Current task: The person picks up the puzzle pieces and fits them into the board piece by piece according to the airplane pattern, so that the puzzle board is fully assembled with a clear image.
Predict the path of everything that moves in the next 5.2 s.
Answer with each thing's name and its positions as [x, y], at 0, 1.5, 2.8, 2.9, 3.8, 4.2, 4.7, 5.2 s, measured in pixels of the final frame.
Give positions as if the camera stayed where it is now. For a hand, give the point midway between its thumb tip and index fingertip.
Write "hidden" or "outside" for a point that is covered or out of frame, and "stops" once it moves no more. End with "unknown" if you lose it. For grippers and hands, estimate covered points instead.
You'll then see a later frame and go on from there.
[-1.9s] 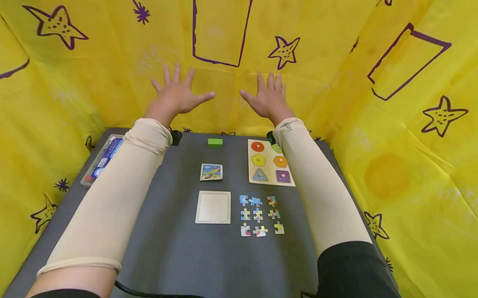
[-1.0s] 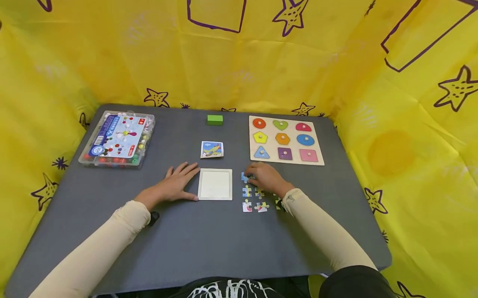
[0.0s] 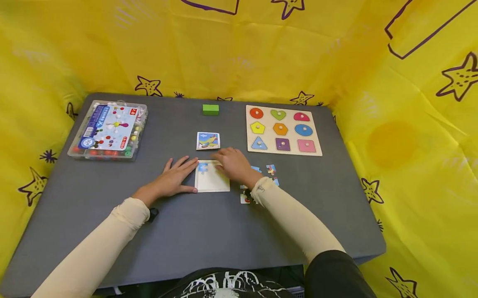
puzzle piece with red airplane tail: [271, 169] hidden [222, 169] [221, 169] [221, 164] stops
blue and yellow wing puzzle piece: [243, 186] [243, 186] [243, 186] [243, 186] [233, 179] [204, 178] stops
right hand: [213, 163] [229, 162] [219, 169] [218, 171] [230, 182] [203, 178] [201, 175] [201, 174]

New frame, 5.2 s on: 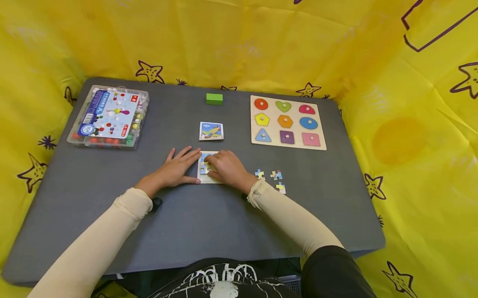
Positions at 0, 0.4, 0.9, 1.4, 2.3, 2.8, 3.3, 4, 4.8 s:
blue and yellow wing puzzle piece: [205, 168] [223, 153] [215, 164] [208, 168] [210, 172] [207, 169] stops
right hand: [204, 166] [219, 151] [212, 160] [207, 166] [210, 177] [207, 177] [204, 176] [205, 170] [205, 168]

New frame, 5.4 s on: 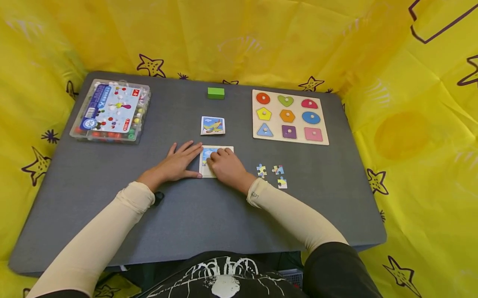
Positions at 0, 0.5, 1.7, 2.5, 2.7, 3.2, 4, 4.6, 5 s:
yellow airplane body puzzle piece: [261, 170] [261, 170] [258, 170] [216, 161] stops
blue and white edge puzzle piece: [278, 170] [278, 170] [278, 170] [278, 170] [278, 170] [278, 170] [234, 163] [227, 161] [228, 161]
right hand: [207, 163] [204, 167] [255, 172] [215, 161] [214, 162] [236, 157] [235, 165] [226, 162] [244, 175]

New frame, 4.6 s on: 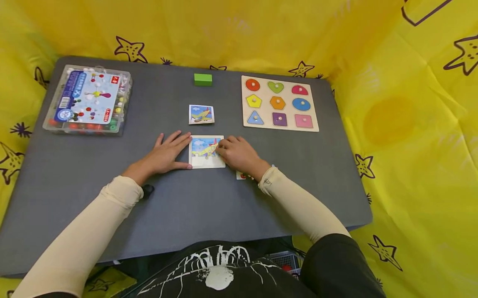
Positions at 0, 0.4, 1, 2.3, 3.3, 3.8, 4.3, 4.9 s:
white and red corner puzzle piece: [240, 175] [241, 174] [237, 174] [197, 161] stops
white, red and yellow puzzle piece: [257, 176] [257, 176] [257, 176] [257, 176] [257, 176] [257, 176] [245, 172] [234, 169]
right hand: [215, 153] [234, 166] [230, 175] [193, 160] [190, 162] [190, 163] [205, 157] [231, 169]

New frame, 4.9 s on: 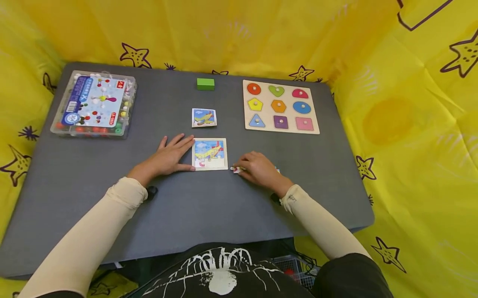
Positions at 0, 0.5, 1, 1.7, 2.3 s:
white, red and yellow puzzle piece: [237, 170] [209, 163] stops
white and yellow corner puzzle piece: [276, 172] [276, 172] [260, 170] [237, 166] [218, 163]
right hand: [233, 171] [205, 166] [227, 161] [237, 167] [216, 165]

